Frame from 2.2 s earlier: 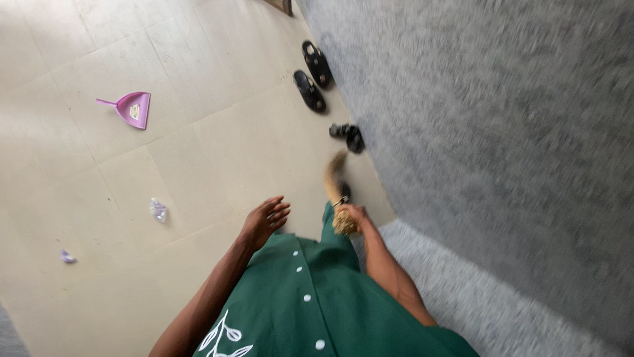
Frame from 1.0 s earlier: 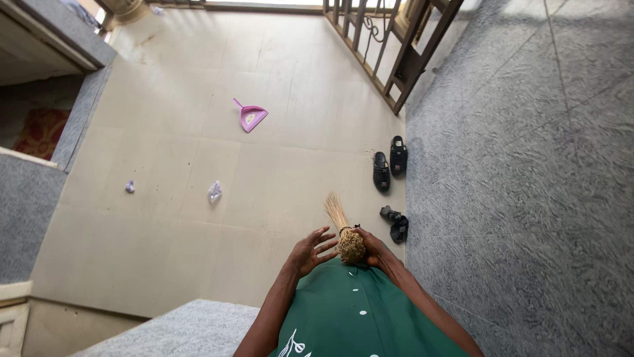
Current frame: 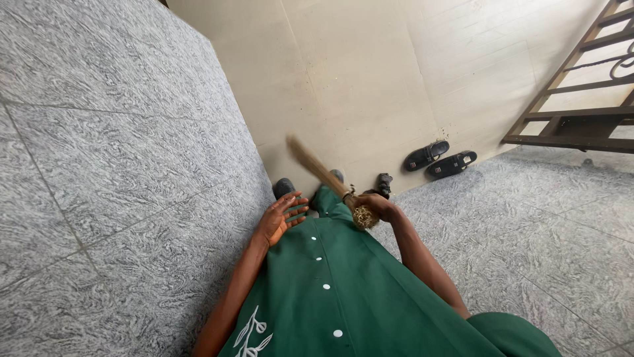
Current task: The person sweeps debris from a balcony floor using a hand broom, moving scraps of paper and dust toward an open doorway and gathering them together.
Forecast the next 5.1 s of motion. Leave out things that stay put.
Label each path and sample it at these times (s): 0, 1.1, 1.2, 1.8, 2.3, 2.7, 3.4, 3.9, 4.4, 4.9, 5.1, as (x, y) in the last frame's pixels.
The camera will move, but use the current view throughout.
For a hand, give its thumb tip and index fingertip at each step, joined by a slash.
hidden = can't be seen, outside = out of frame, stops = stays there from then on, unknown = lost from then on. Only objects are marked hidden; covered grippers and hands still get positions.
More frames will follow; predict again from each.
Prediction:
straw hand broom: (334, 184) (340, 179) (331, 184) (303, 191) (293, 180) (310, 172) (298, 162) (308, 155) (274, 158) (259, 148) (277, 138)
left hand: (291, 198)/(300, 194) (284, 206)/(292, 201) (283, 208)/(291, 203) (269, 212)/(276, 207) (268, 210)/(276, 206) (268, 211)/(276, 209) (261, 214)/(268, 209) (266, 201)/(273, 198) (263, 173)/(269, 171) (248, 177)/(254, 177) (244, 171)/(252, 172)
right hand: (355, 201)/(352, 203) (356, 208)/(357, 196) (352, 210)/(351, 199) (320, 217)/(319, 209) (309, 218)/(307, 212) (308, 197)/(311, 198) (300, 196)/(302, 192) (306, 178)/(308, 180) (284, 172)/(285, 175) (277, 174)/(278, 169) (284, 161)/(283, 161)

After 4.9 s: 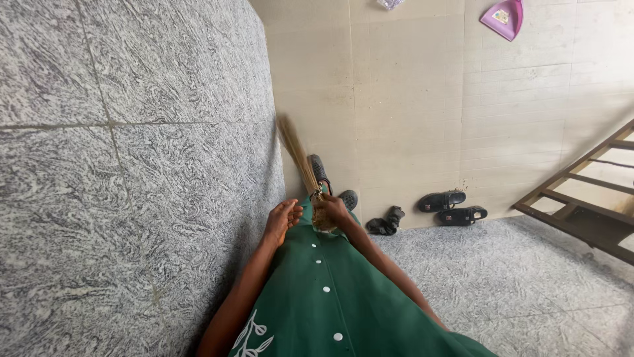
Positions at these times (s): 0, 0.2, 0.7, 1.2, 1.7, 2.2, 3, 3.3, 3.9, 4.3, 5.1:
straw hand broom: (306, 172) (326, 166) (304, 158) (304, 148) (334, 131) (345, 124) (316, 102) (309, 105) (286, 87) (318, 65) (291, 42)
left hand: (293, 204)/(297, 203) (293, 199)/(298, 199) (291, 192)/(297, 191) (299, 184)/(305, 182) (308, 176)/(314, 173) (304, 168)/(311, 167) (286, 134)/(293, 132) (286, 121)/(294, 121) (278, 111)/(286, 111) (273, 97)/(280, 97) (292, 66)/(298, 67)
right hand: (319, 204)/(319, 197) (329, 192)/(325, 190) (317, 179)/(316, 180) (317, 179)/(316, 176) (338, 166)/(336, 164) (341, 149)/(339, 151) (318, 136)/(317, 134) (315, 130)/(312, 127) (299, 118)/(294, 111) (315, 98)/(317, 98) (305, 64)/(306, 61)

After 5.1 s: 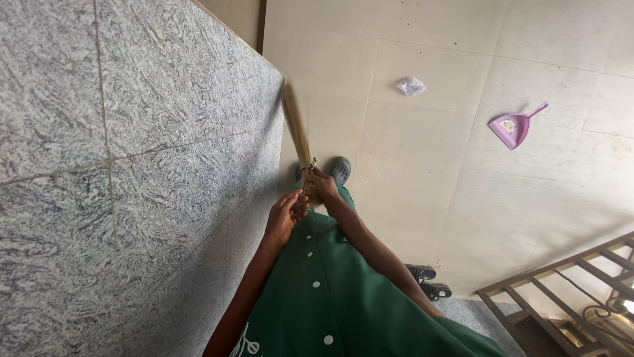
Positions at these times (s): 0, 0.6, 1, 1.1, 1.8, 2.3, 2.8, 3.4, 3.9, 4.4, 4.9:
straw hand broom: (302, 147) (306, 125) (345, 114) (338, 108) (326, 90) (353, 85) (347, 61) (341, 43) (318, 25) outside outside
left hand: (294, 196)/(300, 192) (297, 170)/(299, 167) (286, 147)/(290, 146) (287, 144)/(291, 143) (283, 119)/(289, 119) (283, 108)/(287, 106) (304, 81)/(307, 80) (314, 60)/(316, 58) (316, 30)/(314, 31) outside/(301, 2) outside
right hand: (310, 172)/(312, 164) (313, 157)/(315, 154) (332, 138)/(331, 138) (326, 140)/(330, 136) (315, 131)/(315, 128) (336, 106)/(336, 112) (341, 80)/(337, 85) (348, 62)/(344, 67) (332, 55)/(327, 53) (348, 29)/(344, 35) (357, 10)/(353, 16)

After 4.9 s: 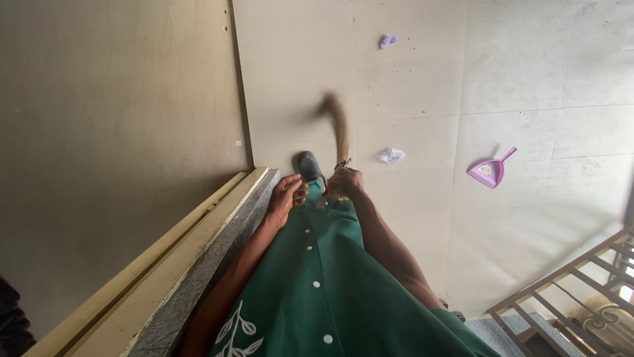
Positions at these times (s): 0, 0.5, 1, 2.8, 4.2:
straw hand broom: (342, 147) (321, 142) (329, 113) (345, 34) outside
left hand: (298, 180)/(300, 176) (303, 165)/(306, 162) (316, 141)/(318, 139) (272, 41)/(276, 44) outside
right hand: (337, 168)/(334, 168) (331, 156)/(328, 158) (338, 143)/(337, 141) (339, 56)/(333, 59) (354, 3)/(353, 12)

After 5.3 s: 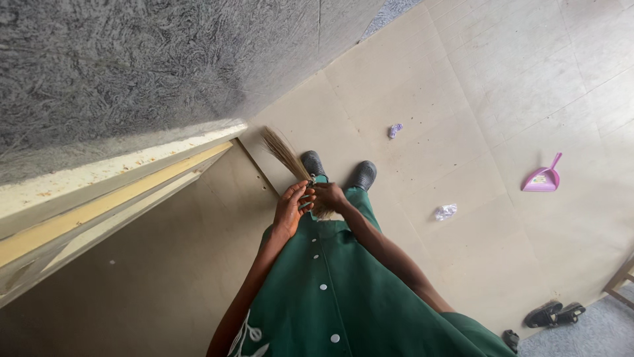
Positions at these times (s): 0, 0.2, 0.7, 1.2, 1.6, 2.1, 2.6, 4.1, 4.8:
straw hand broom: (298, 171) (332, 148) (318, 143) (352, 108) (383, 87) (388, 83) (371, 108) (392, 135) (402, 161)
left hand: (302, 188)/(306, 183) (294, 186)/(297, 180) (314, 159)/(317, 156) (332, 129)/(334, 126) (351, 116)/(351, 114) (354, 112)/(353, 111) (340, 117)/(341, 117) (344, 130)/(346, 130) (377, 144)/(377, 143)
right hand: (313, 195)/(307, 188) (333, 169)/(331, 166) (332, 162)/(331, 161) (345, 137)/(340, 135) (380, 103)/(371, 102) (386, 102)/(377, 97) (375, 129)/(368, 126) (380, 169)/(378, 164) (396, 193)/(395, 187)

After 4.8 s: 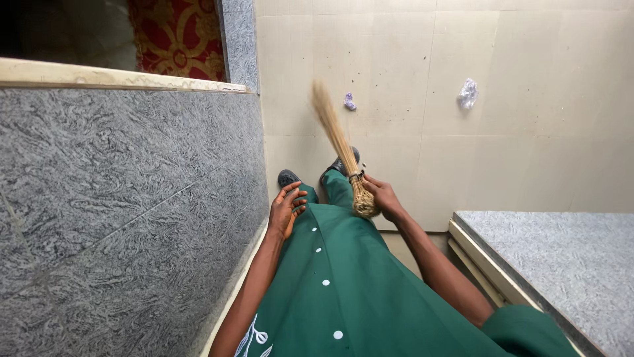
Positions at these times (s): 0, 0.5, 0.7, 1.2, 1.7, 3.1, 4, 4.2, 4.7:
straw hand broom: (344, 154) (355, 149) (352, 172) (341, 135) (317, 127) (343, 149) (374, 137) (378, 158) (370, 158)
small crumpled purple scrap: (350, 101) (350, 101) (350, 101) (351, 97) (351, 93) outside stops
left hand: (296, 189)/(300, 184) (306, 183)/(309, 178) (308, 169)/(313, 165) (288, 130)/(293, 129) (280, 125)/(285, 125) (315, 143)/(316, 142) (388, 144)/(394, 158) (392, 153)/(399, 168) (383, 160)/(375, 174)
right hand: (366, 180)/(364, 172) (368, 176)/(364, 173) (370, 192)/(367, 187) (338, 175)/(344, 170) (313, 150)/(308, 149) (333, 182)/(330, 174) (349, 235)/(388, 222) (369, 202)/(392, 198) (387, 184)/(408, 192)

